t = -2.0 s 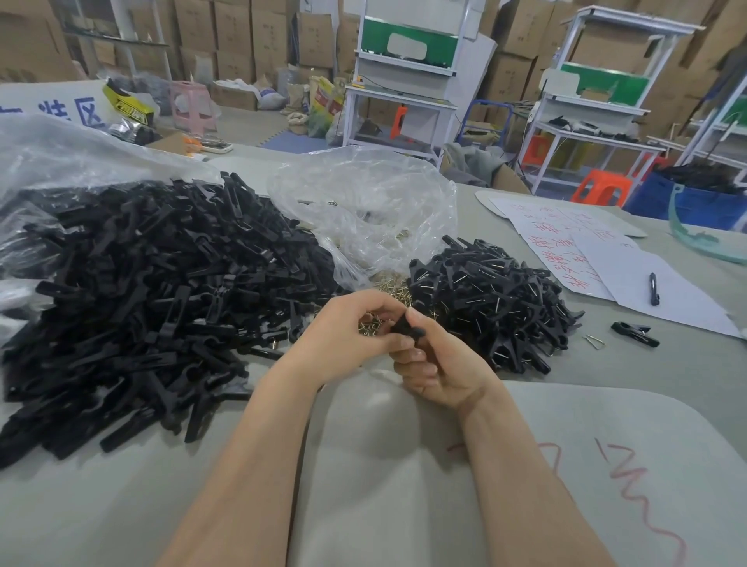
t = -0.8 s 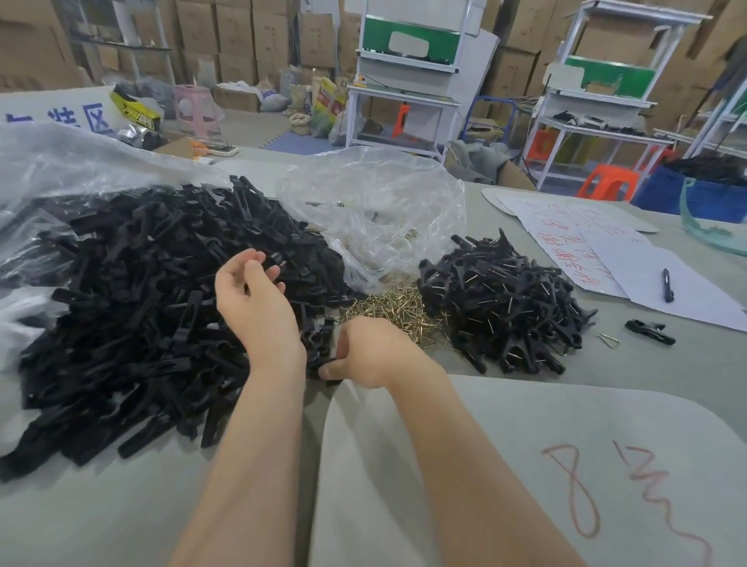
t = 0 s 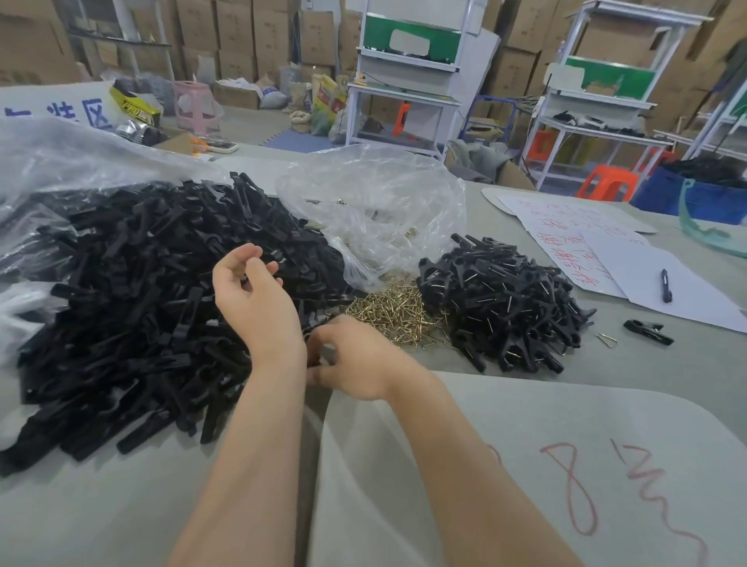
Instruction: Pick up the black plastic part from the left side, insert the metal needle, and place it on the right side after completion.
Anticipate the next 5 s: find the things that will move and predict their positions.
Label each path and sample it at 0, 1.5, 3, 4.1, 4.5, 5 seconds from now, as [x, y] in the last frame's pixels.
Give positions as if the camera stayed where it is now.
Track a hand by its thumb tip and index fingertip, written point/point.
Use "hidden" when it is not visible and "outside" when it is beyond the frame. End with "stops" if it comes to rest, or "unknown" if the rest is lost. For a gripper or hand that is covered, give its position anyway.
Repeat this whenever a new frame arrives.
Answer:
black plastic clip half: [252, 268] [392, 289] [381, 285] [319, 261] [332, 262] [349, 263]
black plastic clip half: [323, 361] [410, 301] [396, 289] [331, 258] [339, 260] [358, 266]
left hand: [251, 265]/[255, 247] [391, 297]/[395, 293] [388, 295]/[405, 291] [319, 264]/[327, 264] [331, 266]/[340, 268] [352, 269]/[369, 275]
right hand: [301, 373]/[303, 357] [412, 297]/[411, 291] [404, 293]/[396, 284] [389, 326]/[395, 323] [394, 316]/[391, 324] [421, 285]/[410, 279]

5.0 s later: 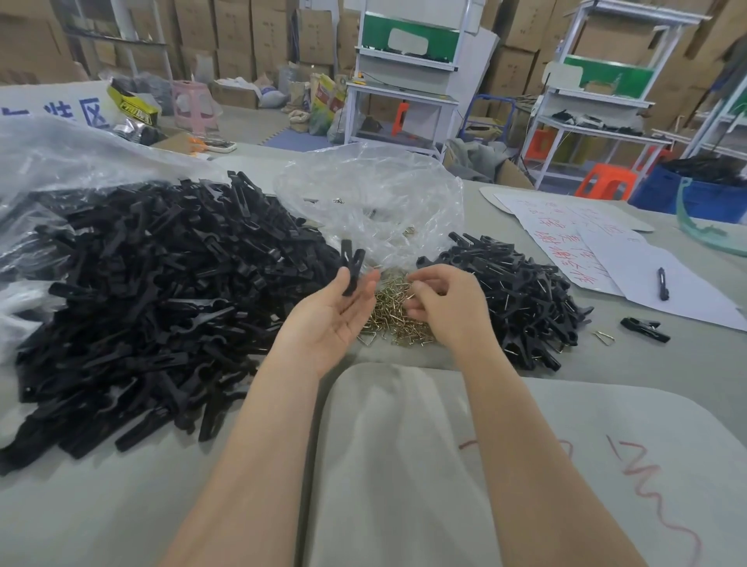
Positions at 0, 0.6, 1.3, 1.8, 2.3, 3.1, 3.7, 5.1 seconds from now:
black plastic clip half: [347, 262] [403, 294] [410, 300] [425, 313] [420, 321] hidden hidden hidden
black plastic clip half: [356, 264] [406, 283] [412, 289] [426, 302] [418, 311] hidden hidden hidden
black plastic clip half: hidden hidden hidden hidden hidden [270, 257] [271, 256] [342, 275]
black plastic clip half: hidden hidden hidden hidden hidden hidden [323, 328] [383, 335]
left hand: [350, 268]/[367, 273] [401, 301]/[401, 279] [409, 304]/[409, 285] [431, 323]/[432, 306] [428, 329]/[425, 309] [246, 262]/[256, 244] [256, 263]/[260, 243] [335, 261]/[346, 254]
right hand: [419, 284]/[408, 278] [425, 276]/[426, 276] [428, 286]/[438, 282] [431, 289]/[383, 322] [422, 298]/[385, 328] [303, 340]/[305, 297] [303, 332]/[303, 320] [370, 339]/[398, 349]

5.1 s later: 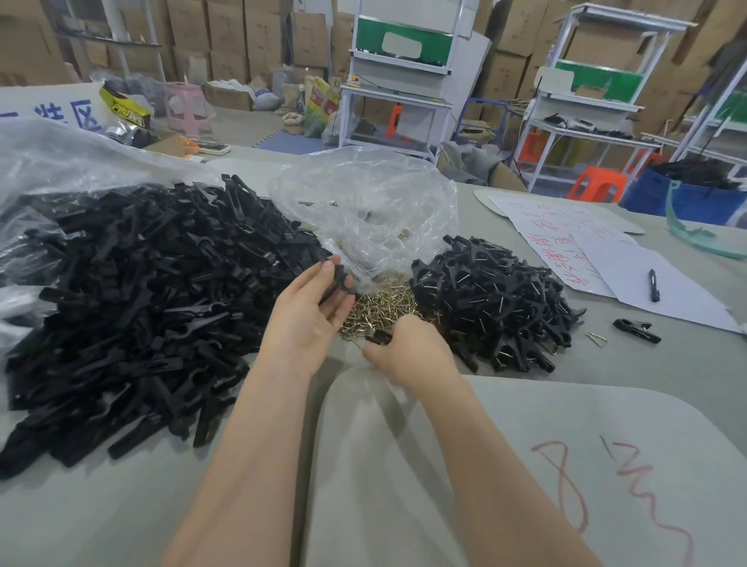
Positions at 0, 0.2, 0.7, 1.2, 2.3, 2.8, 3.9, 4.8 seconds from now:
black plastic clip half: [337, 278] [308, 236] [372, 302] [375, 310] [379, 290] [378, 293] [320, 275] [390, 297]
black plastic clip half: [379, 338] [340, 304] [411, 299] [397, 301] [396, 290] [390, 295] [332, 269] [393, 290]
left hand: [330, 264]/[342, 257] [297, 229]/[315, 218] [371, 295]/[376, 293] [370, 301]/[373, 297] [387, 300]/[393, 303] [384, 307]/[399, 297] [317, 263]/[327, 273] [384, 295]/[382, 289]
right hand: [366, 342]/[394, 352] [312, 302]/[317, 316] [405, 290]/[400, 292] [399, 310]/[399, 292] [399, 303]/[398, 285] [399, 305]/[391, 289] [357, 330]/[363, 325] [417, 291]/[417, 285]

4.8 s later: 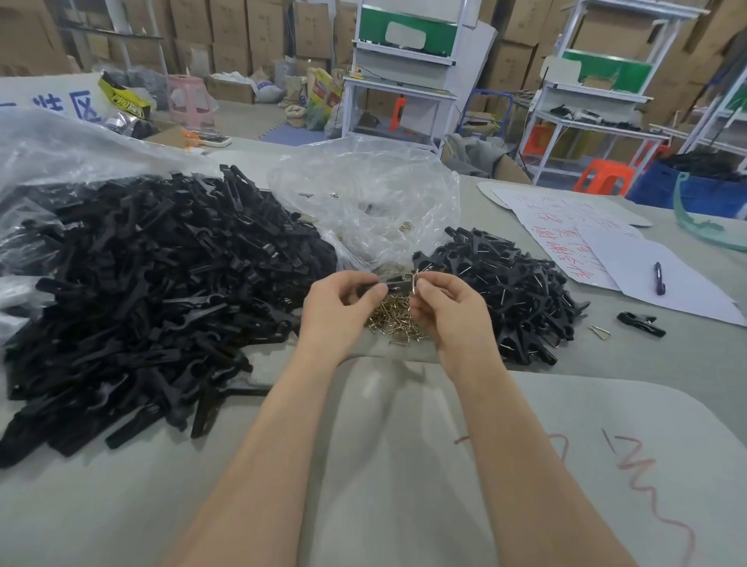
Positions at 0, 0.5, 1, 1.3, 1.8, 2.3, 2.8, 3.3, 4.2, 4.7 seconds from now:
black plastic clip half: [389, 289] [390, 315] [390, 319] [393, 319] [415, 317] [402, 310] hidden hidden hidden hidden
black plastic clip half: [391, 282] [388, 303] [393, 309] [397, 309] [412, 307] [401, 299] hidden hidden hidden hidden
metal spring needle: [414, 283] [416, 303] [408, 310] [408, 313] hidden hidden hidden hidden hidden hidden
black plastic clip half: hidden hidden hidden hidden hidden hidden [260, 252] [252, 258] [372, 291] [367, 290]
black plastic clip half: hidden hidden hidden hidden hidden hidden hidden [317, 311] [386, 297] [399, 299]
left hand: [382, 287]/[380, 281] [388, 326]/[382, 311] [384, 326]/[391, 308] [392, 327]/[399, 309] [409, 326]/[415, 304] [403, 319]/[396, 303] [227, 256]/[238, 242] [225, 260]/[237, 246] [381, 307]/[395, 299] [378, 294]/[375, 294]
right hand: [415, 283]/[416, 276] [421, 301]/[416, 295] [412, 303]/[422, 300] [408, 302]/[421, 295] [420, 295]/[386, 315] [417, 274]/[392, 306] [419, 265]/[458, 232] [309, 314]/[316, 308] [384, 315]/[377, 285] [403, 303]/[396, 286]

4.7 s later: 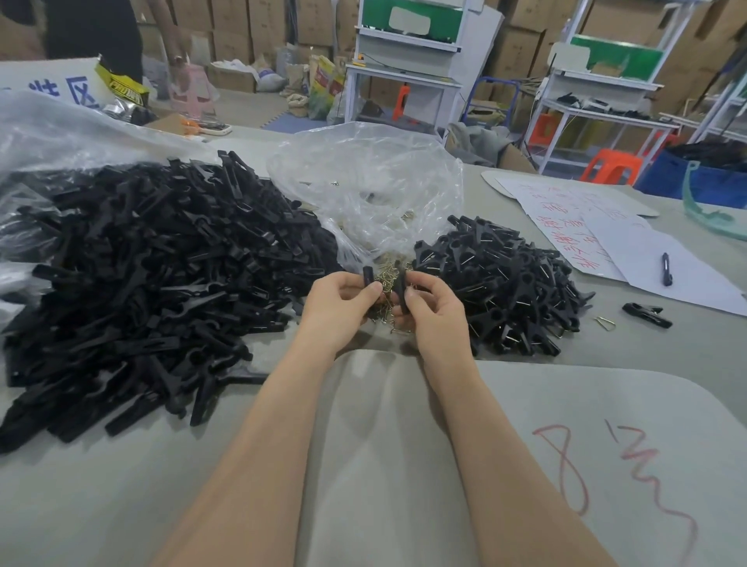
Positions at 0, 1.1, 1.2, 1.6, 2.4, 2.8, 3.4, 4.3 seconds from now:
black plastic clip half: [402, 288] [394, 276] [393, 276] [392, 280] [385, 279] [380, 291] [390, 293] [392, 292]
left hand: [380, 282]/[377, 283] [390, 288]/[394, 292] [385, 283]/[388, 293] [384, 286]/[382, 289] [386, 283]/[385, 300] [375, 285]/[369, 285] [379, 284]/[362, 280] [385, 287]/[386, 267]
right hand: [406, 291]/[399, 275] [396, 287]/[396, 271] [397, 287]/[395, 274] [395, 289]/[390, 277] [393, 290]/[387, 276] [363, 305]/[371, 273] [371, 302]/[375, 282] [403, 289]/[389, 279]

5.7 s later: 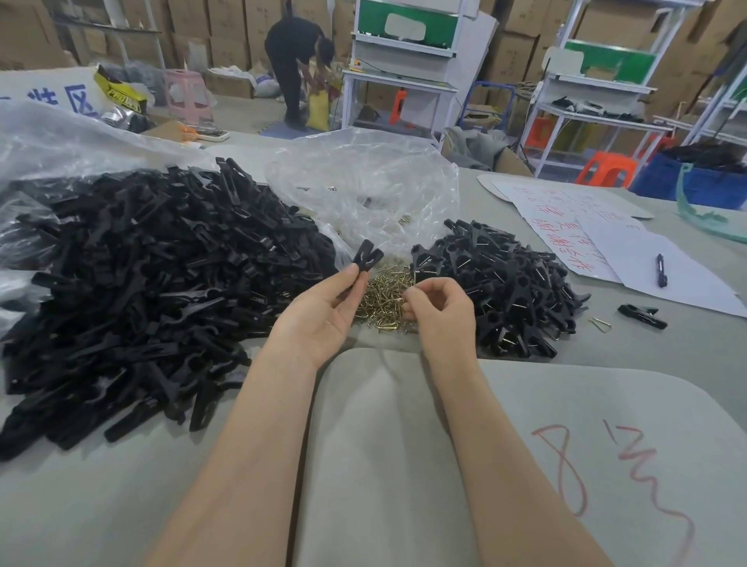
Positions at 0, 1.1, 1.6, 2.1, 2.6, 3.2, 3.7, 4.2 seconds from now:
black plastic clip half: [362, 257] [399, 303] [404, 308] [409, 306] [411, 304] [400, 312] [417, 310] [388, 307]
black plastic clip half: [371, 260] [398, 291] [403, 295] [407, 295] [410, 294] [400, 301] [412, 299] [388, 298]
left hand: [358, 270]/[363, 269] [389, 306]/[393, 285] [393, 312]/[397, 294] [405, 314]/[411, 296] [411, 315]/[411, 297] [405, 320]/[388, 308] [422, 321]/[412, 306] [396, 315]/[387, 303]
right hand: [407, 293]/[409, 290] [428, 292]/[426, 287] [422, 299]/[430, 294] [422, 285]/[423, 286] [420, 287]/[388, 311] [413, 299]/[400, 310] [415, 292]/[381, 312] [391, 278]/[387, 306]

